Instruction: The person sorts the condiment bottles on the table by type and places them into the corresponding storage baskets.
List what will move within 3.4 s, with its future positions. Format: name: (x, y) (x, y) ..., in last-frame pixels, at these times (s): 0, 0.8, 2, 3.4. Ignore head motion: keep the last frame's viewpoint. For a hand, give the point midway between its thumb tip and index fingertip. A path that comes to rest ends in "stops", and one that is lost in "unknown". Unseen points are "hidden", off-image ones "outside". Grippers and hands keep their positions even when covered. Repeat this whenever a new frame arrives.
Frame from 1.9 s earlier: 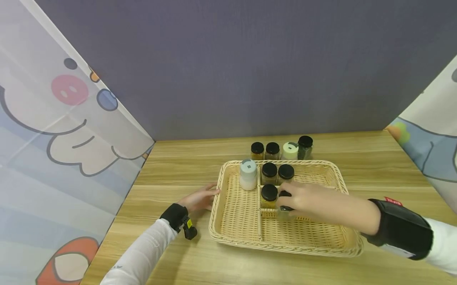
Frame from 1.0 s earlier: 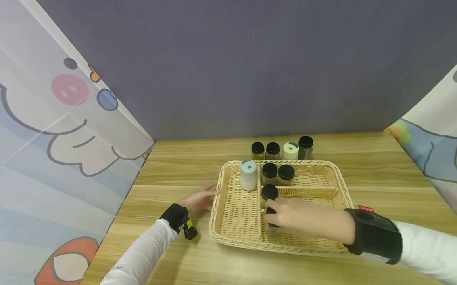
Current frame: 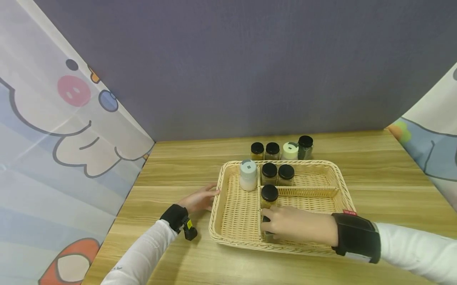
right hand: (270, 242) (269, 240) (261, 222) (290, 148)

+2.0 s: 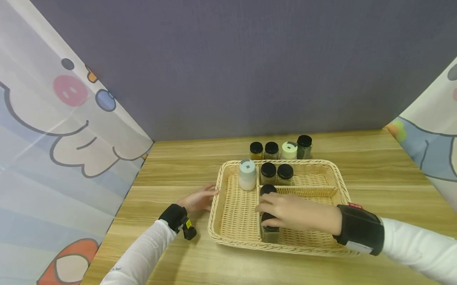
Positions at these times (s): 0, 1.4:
right hand: (260, 222) (289, 148)

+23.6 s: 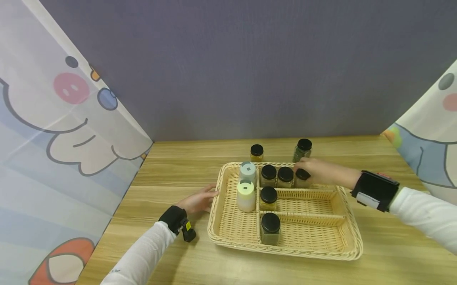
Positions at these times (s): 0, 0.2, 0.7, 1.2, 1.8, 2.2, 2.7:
right hand: (303, 180) (303, 180) (302, 179) (300, 179) (289, 166) (281, 155) (270, 145)

